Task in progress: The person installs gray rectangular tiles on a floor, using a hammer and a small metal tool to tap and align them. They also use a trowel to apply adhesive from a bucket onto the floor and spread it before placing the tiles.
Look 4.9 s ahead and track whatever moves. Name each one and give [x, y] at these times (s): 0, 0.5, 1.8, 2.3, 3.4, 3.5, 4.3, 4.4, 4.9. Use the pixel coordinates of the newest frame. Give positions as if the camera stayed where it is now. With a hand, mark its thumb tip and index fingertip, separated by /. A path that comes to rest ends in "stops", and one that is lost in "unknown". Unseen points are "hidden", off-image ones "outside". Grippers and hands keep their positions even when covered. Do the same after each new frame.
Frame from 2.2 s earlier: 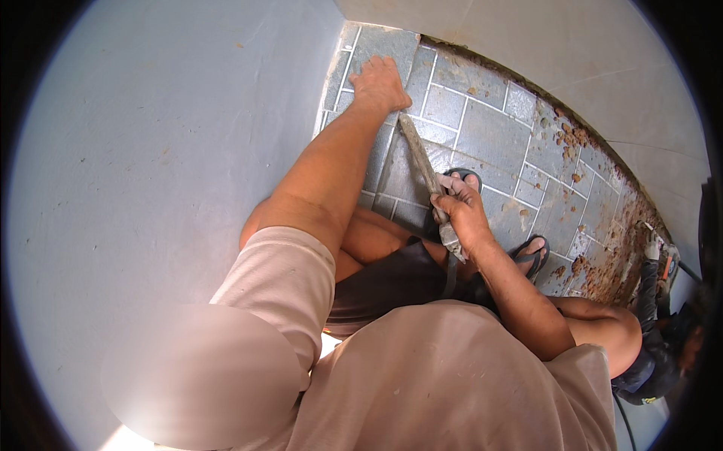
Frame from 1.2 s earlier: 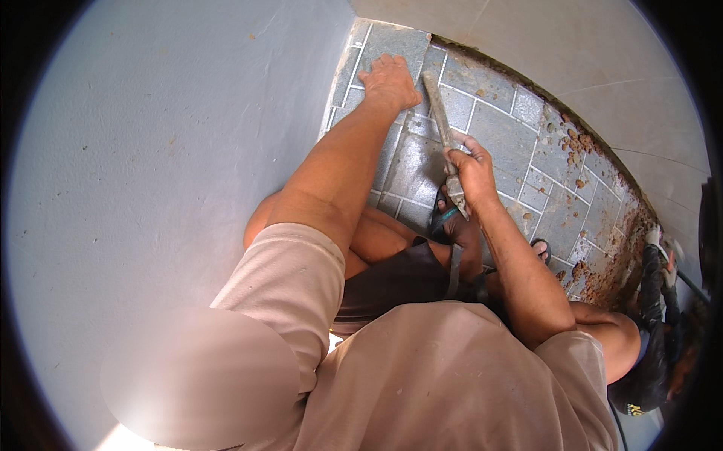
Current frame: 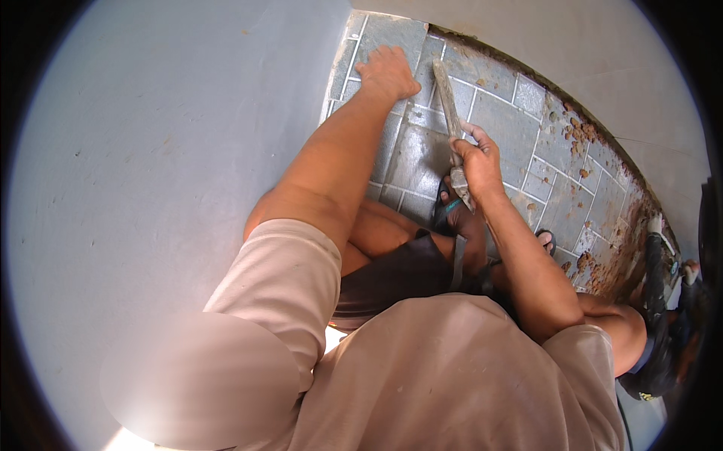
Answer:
wooden-handled hammer: [454, 131] [441, 174] [454, 191] [456, 189] [527, 161] [532, 162] [542, 156] stops
left hand: [414, 86]/[394, 57] [414, 84]/[390, 56] [394, 138]/[383, 78] [392, 143]/[379, 82] [379, 79]/[382, 64] [380, 85]/[384, 64] [360, 114]/[378, 64] stops
right hand: [453, 143]/[454, 129] [440, 187]/[440, 170] [437, 205]/[444, 181] [434, 208]/[439, 183] [518, 175]/[531, 166] [525, 175]/[535, 165] [417, 139]/[401, 120] [413, 148]/[395, 131] [428, 66]/[425, 49]

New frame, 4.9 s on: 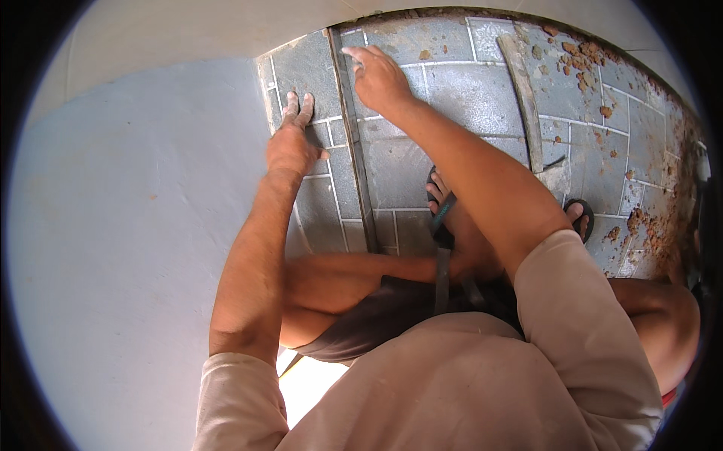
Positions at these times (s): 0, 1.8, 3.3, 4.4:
left hand: [320, 155]/[310, 96] [297, 117]/[295, 84] [301, 119]/[296, 89] [308, 129]/[300, 96]
right hand: [359, 67]/[348, 50] [553, 422]/[555, 418] [562, 372]/[563, 367] [576, 386]/[563, 359]

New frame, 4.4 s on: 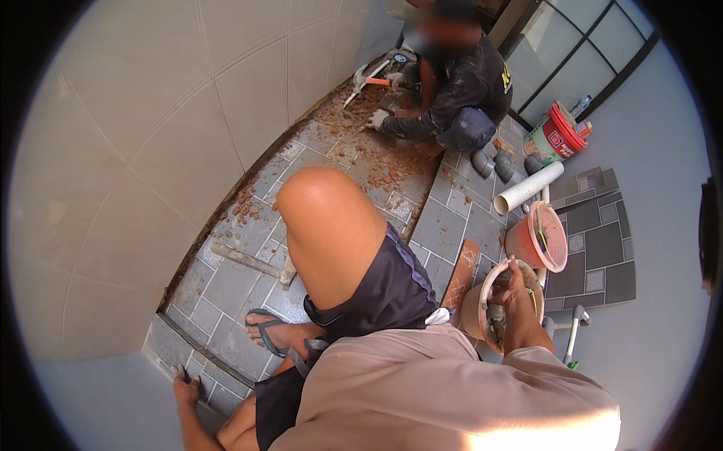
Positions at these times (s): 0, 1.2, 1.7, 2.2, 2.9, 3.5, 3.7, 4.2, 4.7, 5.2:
left hand: [198, 380]/[179, 365] [202, 380]/[181, 367] [198, 371]/[181, 362] [206, 374]/[171, 356] [214, 391]/[173, 362] stops
right hand: [513, 257]/[490, 275] [504, 253]/[492, 260] [519, 237]/[514, 247] [472, 86]/[452, 81] [177, 318]/[172, 311] [174, 320]/[164, 313] [176, 319]/[166, 316] [179, 326]/[170, 317] [170, 316]/[167, 311] [161, 316]/[163, 315]

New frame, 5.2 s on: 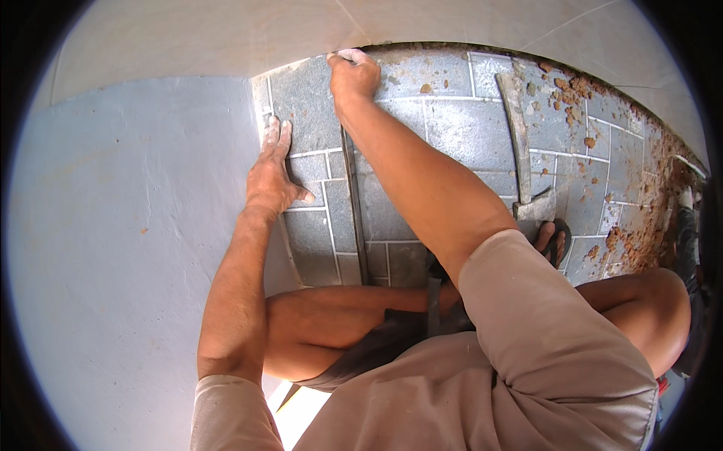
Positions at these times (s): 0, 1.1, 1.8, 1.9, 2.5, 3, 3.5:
right hand: [329, 57]/[334, 57] [353, 103]/[352, 97] [361, 100]/[348, 82] [358, 84]/[346, 68] [356, 76]/[348, 55] [364, 105]/[355, 82] [358, 104]/[354, 74]

